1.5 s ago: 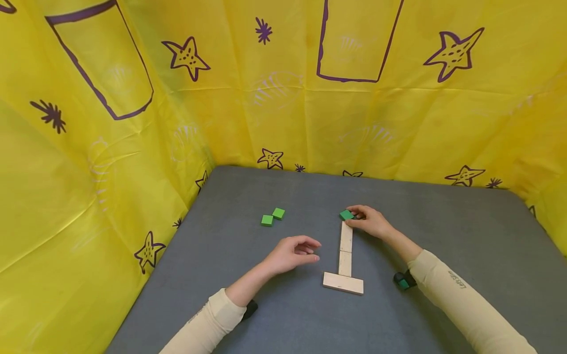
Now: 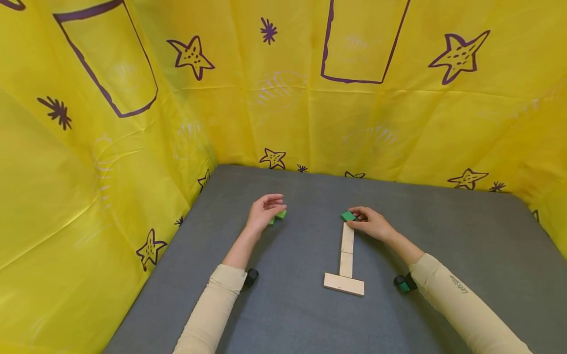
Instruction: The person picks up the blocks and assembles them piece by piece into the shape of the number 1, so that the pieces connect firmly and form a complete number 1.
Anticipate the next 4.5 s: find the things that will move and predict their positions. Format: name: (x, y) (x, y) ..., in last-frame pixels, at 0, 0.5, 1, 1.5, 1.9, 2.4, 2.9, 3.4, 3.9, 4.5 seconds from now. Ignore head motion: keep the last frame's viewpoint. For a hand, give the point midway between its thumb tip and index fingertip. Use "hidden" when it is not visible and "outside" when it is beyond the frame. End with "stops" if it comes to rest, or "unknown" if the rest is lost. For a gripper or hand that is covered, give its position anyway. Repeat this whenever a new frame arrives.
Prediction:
light green square block: (281, 214) (281, 214) (280, 212) (280, 212) (280, 212) (281, 209) (285, 208) (296, 207) (310, 211) (324, 213)
left hand: (280, 202) (277, 202) (277, 208) (279, 212) (279, 213) (280, 210) (284, 208) (294, 208) (308, 211) (323, 214)

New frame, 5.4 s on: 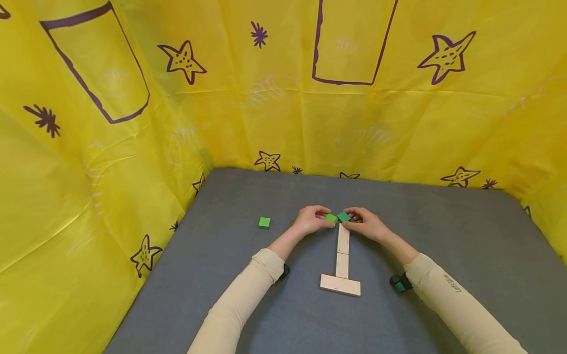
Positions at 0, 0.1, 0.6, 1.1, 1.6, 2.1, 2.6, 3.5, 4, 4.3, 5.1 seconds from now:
left hand: (331, 220) (331, 220) (331, 221) (332, 220) (333, 219) (333, 219) (330, 217) (318, 211) (300, 210) (290, 212) (264, 214)

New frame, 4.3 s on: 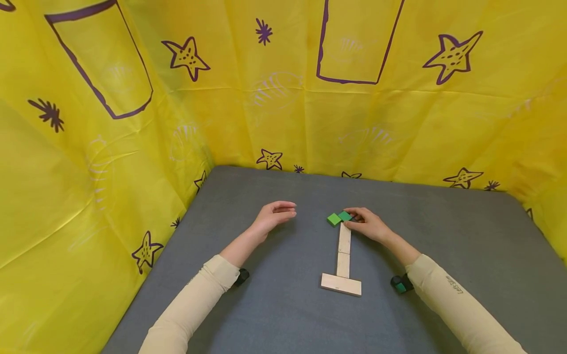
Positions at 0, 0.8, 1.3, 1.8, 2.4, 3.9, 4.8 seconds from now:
light green square block: (266, 221) (266, 221) (266, 221) (267, 219) (266, 220) (274, 215) (296, 211)
left hand: (292, 211) (266, 212) (259, 215) (260, 219) (264, 221) (271, 217) (293, 213)

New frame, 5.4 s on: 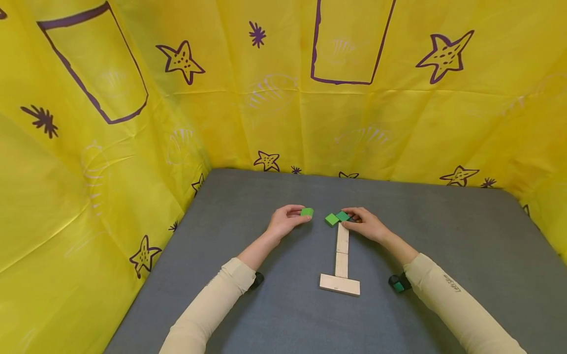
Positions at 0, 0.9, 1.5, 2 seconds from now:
light green square block: (307, 212) (320, 214) (321, 218) (320, 220)
left hand: (304, 214) (319, 216) (320, 219) (319, 222)

